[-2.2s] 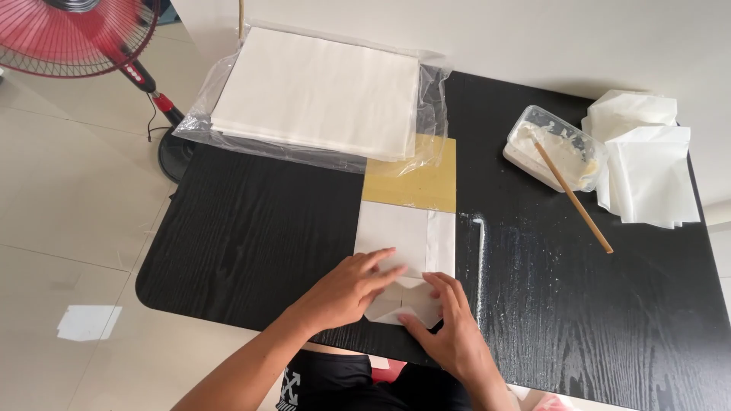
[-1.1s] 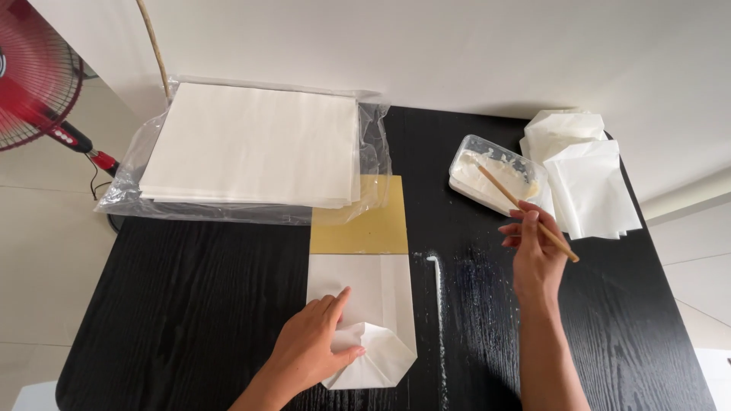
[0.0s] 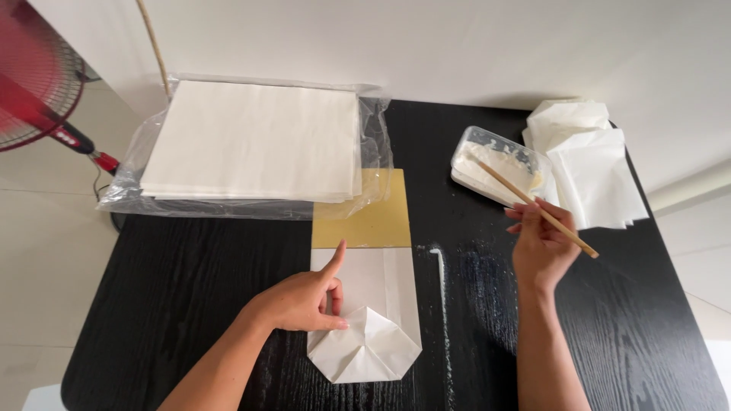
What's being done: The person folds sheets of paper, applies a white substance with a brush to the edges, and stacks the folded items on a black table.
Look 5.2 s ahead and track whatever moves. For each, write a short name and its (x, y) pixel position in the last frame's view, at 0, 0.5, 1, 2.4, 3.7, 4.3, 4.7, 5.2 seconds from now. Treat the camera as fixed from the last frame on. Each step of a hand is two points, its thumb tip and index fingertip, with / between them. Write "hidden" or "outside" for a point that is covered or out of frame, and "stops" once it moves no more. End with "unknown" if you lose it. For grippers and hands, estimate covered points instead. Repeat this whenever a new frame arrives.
wooden-handled glue brush: (531, 204) (546, 198) (516, 206) (453, 253) (469, 286) (468, 281) (453, 268) (470, 269)
left hand: (339, 330)/(342, 239) (343, 325)/(344, 308) (349, 322)/(340, 322) (340, 322)/(336, 322) (341, 329)/(333, 325) stops
right hand: (534, 203)/(534, 202) (561, 205)/(560, 201) (565, 203)/(544, 210) (435, 272)/(428, 247) (431, 296)/(429, 288) (432, 290)/(435, 288) (423, 291)/(436, 278) (437, 283)/(451, 273)

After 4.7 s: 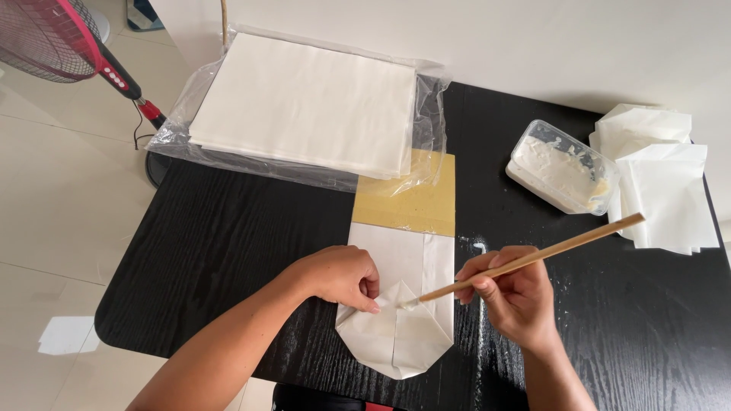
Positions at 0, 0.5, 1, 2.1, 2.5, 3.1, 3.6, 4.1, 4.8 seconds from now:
wooden-handled glue brush: (522, 261) (546, 264) (540, 267) (552, 291) (527, 287) (528, 291) (507, 284) (521, 274) (534, 268)
left hand: (374, 312)/(367, 303) (375, 312)/(365, 307) (371, 316)/(357, 312) (366, 321)/(349, 315) stops
right hand: (481, 281)/(496, 269) (500, 275)/(516, 267) (496, 276)/(516, 270) (489, 284)/(505, 290) (465, 282)/(470, 303) (466, 285)/(474, 307) (456, 283)/(475, 301) (474, 279)/(492, 280) (484, 271)/(502, 273)

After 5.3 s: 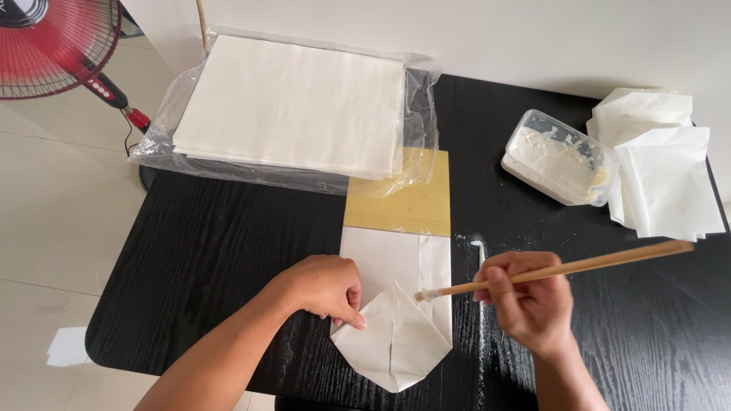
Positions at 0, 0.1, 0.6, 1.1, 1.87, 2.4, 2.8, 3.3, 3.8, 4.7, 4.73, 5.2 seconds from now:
wooden-handled glue brush: (552, 271) (567, 271) (538, 288) (546, 293) (558, 285) (542, 287) (534, 294) (555, 290) (524, 287) (503, 269) (499, 270) (494, 275)
right hand: (494, 272)/(509, 276) (509, 271)/(525, 274) (480, 290)/(497, 286) (484, 296)/(501, 289) (493, 294)/(513, 295) (483, 295)/(498, 293) (475, 299)/(489, 295) (502, 292)/(517, 287) (473, 297)/(467, 288) (463, 286)/(469, 279) (461, 284)/(467, 278) (454, 291)/(460, 284)

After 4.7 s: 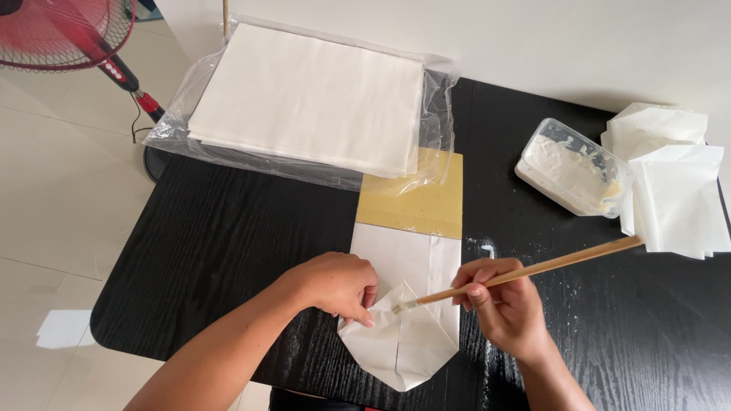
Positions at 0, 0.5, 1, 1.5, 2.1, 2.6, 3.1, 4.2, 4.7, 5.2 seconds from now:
wooden-handled glue brush: (517, 274) (513, 279) (511, 286) (513, 289) (550, 285) (542, 286) (525, 285) (525, 279) (520, 279) (529, 278)
right hand: (477, 286)/(484, 281) (471, 292)/(477, 286) (466, 296)/(473, 289) (463, 292)/(473, 287) (488, 285)/(497, 282) (483, 281)/(493, 281) (471, 289)/(482, 285) (473, 285)/(486, 284) stops

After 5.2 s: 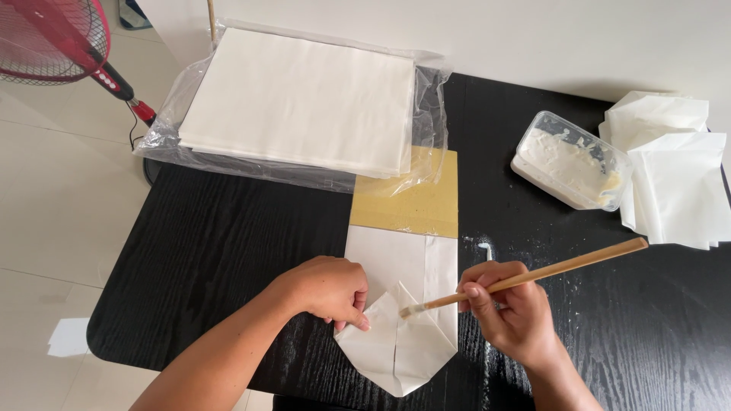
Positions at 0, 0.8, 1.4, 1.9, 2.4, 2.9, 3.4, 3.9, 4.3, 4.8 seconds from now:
wooden-handled glue brush: (523, 277) (552, 277) (678, 238) (584, 219) stops
left hand: (364, 329)/(346, 325) (364, 329)/(346, 324) (365, 331)/(349, 322) (365, 331)/(349, 324) (361, 335)/(343, 326) (366, 336)/(352, 323) (365, 342)/(359, 323) (366, 345)/(369, 334) (372, 382)/(388, 361) (382, 377)/(388, 324)
right hand: (471, 287)/(483, 286) (493, 290)/(504, 289) (653, 205)/(660, 209) (565, 202)/(575, 190) (616, 284)/(627, 280) (464, 343)/(463, 319) (428, 338)/(418, 298) (423, 345)/(406, 326) (428, 370)/(399, 345) (403, 382)/(411, 333)

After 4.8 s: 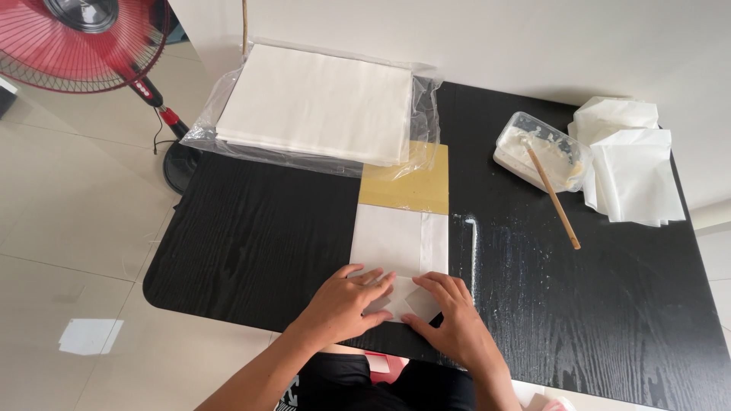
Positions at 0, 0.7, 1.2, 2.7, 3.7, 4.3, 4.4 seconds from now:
wooden-handled glue brush: (552, 194) (552, 194) (565, 182) (505, 314) (492, 331) (504, 350) (499, 347)
left hand: (389, 316)/(394, 274) (397, 296)/(394, 277) (388, 328)/(392, 317) (393, 351)/(377, 330) (391, 359)/(382, 295) (403, 362)/(378, 296) (403, 360)/(379, 296)
right hand: (406, 318)/(413, 280) (451, 270)/(471, 251) (574, 192)/(572, 178) (519, 316)/(493, 318) (447, 339)/(431, 349) (450, 346)/(431, 347) (450, 348)/(432, 354)

